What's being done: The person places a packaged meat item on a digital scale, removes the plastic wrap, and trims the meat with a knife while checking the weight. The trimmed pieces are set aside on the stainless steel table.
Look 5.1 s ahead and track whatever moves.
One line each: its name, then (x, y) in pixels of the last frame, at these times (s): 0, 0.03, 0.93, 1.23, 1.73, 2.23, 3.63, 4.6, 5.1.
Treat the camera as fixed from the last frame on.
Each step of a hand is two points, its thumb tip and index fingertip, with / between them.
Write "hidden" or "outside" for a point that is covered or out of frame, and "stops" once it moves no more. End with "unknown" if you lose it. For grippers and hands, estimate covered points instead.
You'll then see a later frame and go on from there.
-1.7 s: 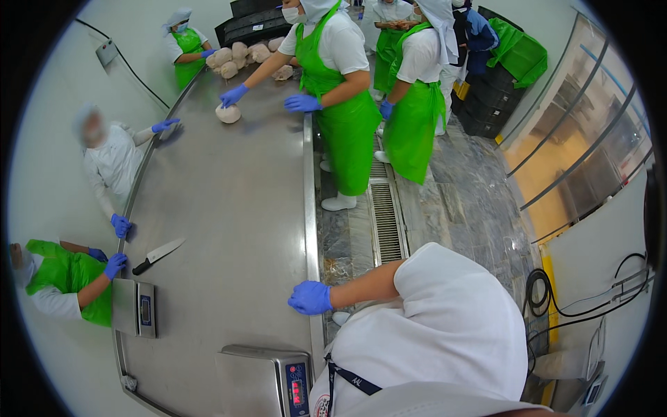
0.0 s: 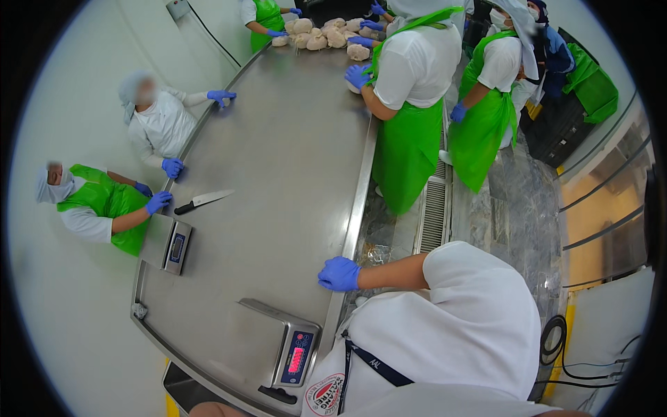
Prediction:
left hand: (224, 366)/(210, 353) (216, 364)/(202, 349) (257, 405)/(256, 401) (258, 390)/(262, 377) (258, 383)/(260, 371) (238, 377)/(232, 373) (287, 383)/(282, 380) (289, 379)/(286, 375) (291, 378)/(288, 375)
right hand: (320, 283)/(328, 280) (321, 283)/(328, 280) (319, 283)/(320, 280) (321, 282)/(323, 280) (320, 281)/(323, 278) (310, 270)/(308, 263) (308, 300)/(303, 295) (303, 301)/(317, 293) (305, 291)/(317, 287)

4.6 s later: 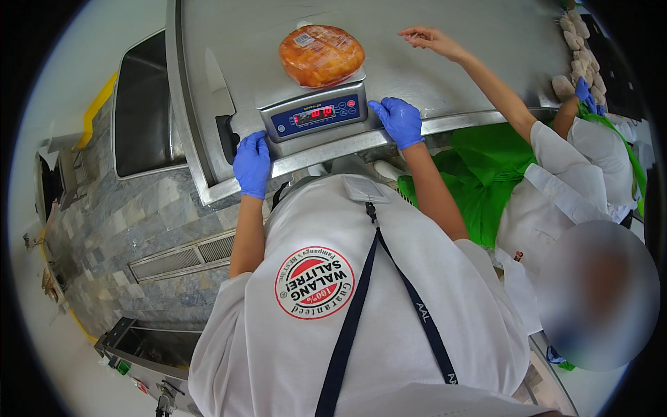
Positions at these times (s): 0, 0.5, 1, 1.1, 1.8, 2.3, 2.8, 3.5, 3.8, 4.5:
plastic-wrapped orange-brown ham: (321, 56) (321, 56) (321, 56) (321, 56) (321, 56) (448, 52) (441, 52) (437, 57) (443, 58) (435, 62)
left hand: (261, 140)/(262, 133) (264, 141)/(263, 136) (262, 141)/(258, 134) (262, 140)/(258, 133) (255, 124)/(245, 110) (456, 70)/(432, 14) (446, 53)/(438, 25) (444, 28)/(430, 22) (445, 48)/(441, 25) (442, 62)/(441, 30)
right hand: (373, 102)/(385, 112) (382, 99)/(389, 109) (396, 85)/(364, 77) (369, 69)/(327, 75) (370, 63)/(328, 64) (441, 126)/(464, 113) (471, 68)/(467, 62) (471, 69)/(469, 67) (477, 71)/(471, 60) (454, 63)/(457, 45)

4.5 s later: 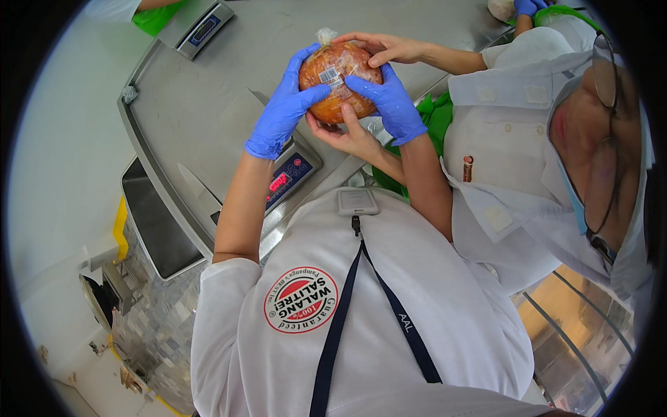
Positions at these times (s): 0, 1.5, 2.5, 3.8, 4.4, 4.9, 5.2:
plastic-wrapped orange-brown ham: (340, 82) (343, 87) (346, 91) (338, 96) (318, 96) (308, 102) (327, 98)
left hand: (331, 87)/(321, 50) (337, 88)/(328, 57) (339, 90)/(328, 63) (335, 84)/(318, 60) (309, 80)/(298, 59) (295, 85)/(281, 60) (310, 92)/(286, 66)
right hand: (346, 77)/(349, 50) (345, 81)/(351, 55) (346, 79)/(352, 59) (357, 81)/(358, 76) (339, 109)/(343, 86) (339, 82)/(330, 81) (343, 84)/(331, 79)

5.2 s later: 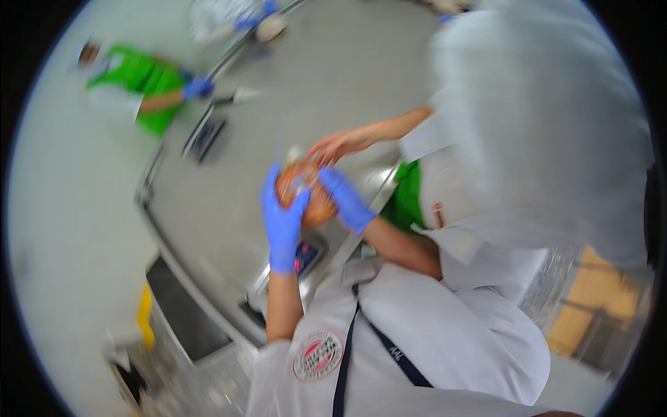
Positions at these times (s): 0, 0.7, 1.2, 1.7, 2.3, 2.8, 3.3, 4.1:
plastic-wrapped orange-brown ham: (306, 193) (339, 185) (307, 197) (309, 193) (334, 168) (334, 168) (334, 168) (378, 152)
left hand: (299, 187)/(275, 168) (299, 188)/(274, 168) (292, 179)/(275, 164) (284, 179)/(268, 162) (301, 191)/(303, 178) (233, 265)/(212, 259) (253, 243)/(238, 232) (362, 133)/(354, 135)
right hand: (324, 172)/(315, 170) (336, 169)/(321, 170) (339, 165)/(330, 175) (342, 162)/(335, 167) (311, 200)/(318, 179) (319, 221)/(316, 214) (331, 234)/(333, 232) (328, 233)/(331, 234)

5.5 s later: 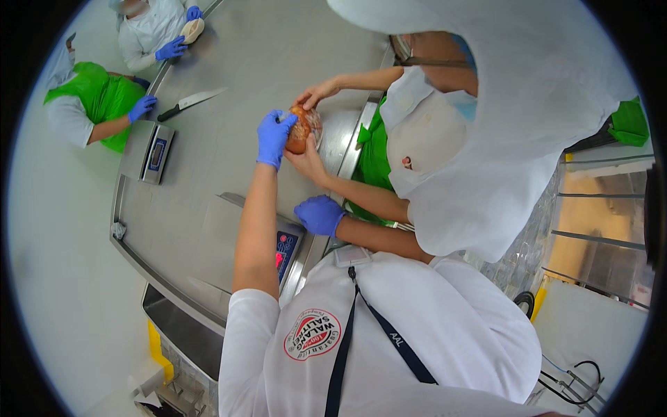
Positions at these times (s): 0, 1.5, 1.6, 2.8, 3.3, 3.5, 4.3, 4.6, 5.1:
plastic-wrapped orange-brown ham: (301, 129) (289, 175) stops
left hand: (296, 115)/(288, 114) (258, 344)/(250, 343) stops

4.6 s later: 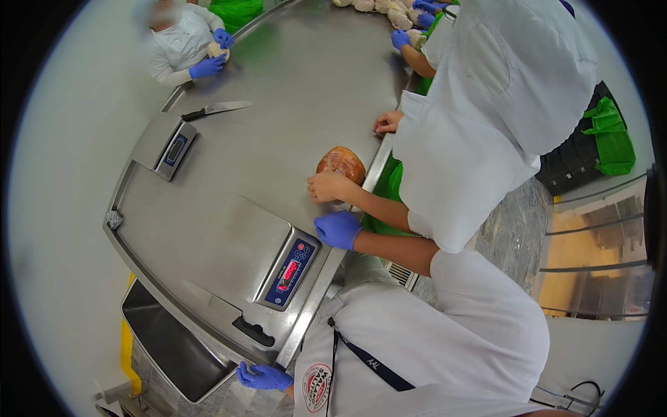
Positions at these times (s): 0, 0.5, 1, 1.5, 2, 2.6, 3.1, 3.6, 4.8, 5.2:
left hand: (250, 369)/(241, 364) (250, 367)/(242, 364) (250, 362)/(247, 362) (258, 354)/(251, 355) (257, 359)/(248, 358) (253, 364)/(246, 359) stops
right hand: (321, 231)/(324, 229) (319, 227)/(324, 226) (318, 230)/(326, 231) (320, 231)/(327, 233) (319, 231)/(326, 231) (318, 230)/(324, 231) (321, 218)/(325, 194) (319, 222)/(323, 219) stops

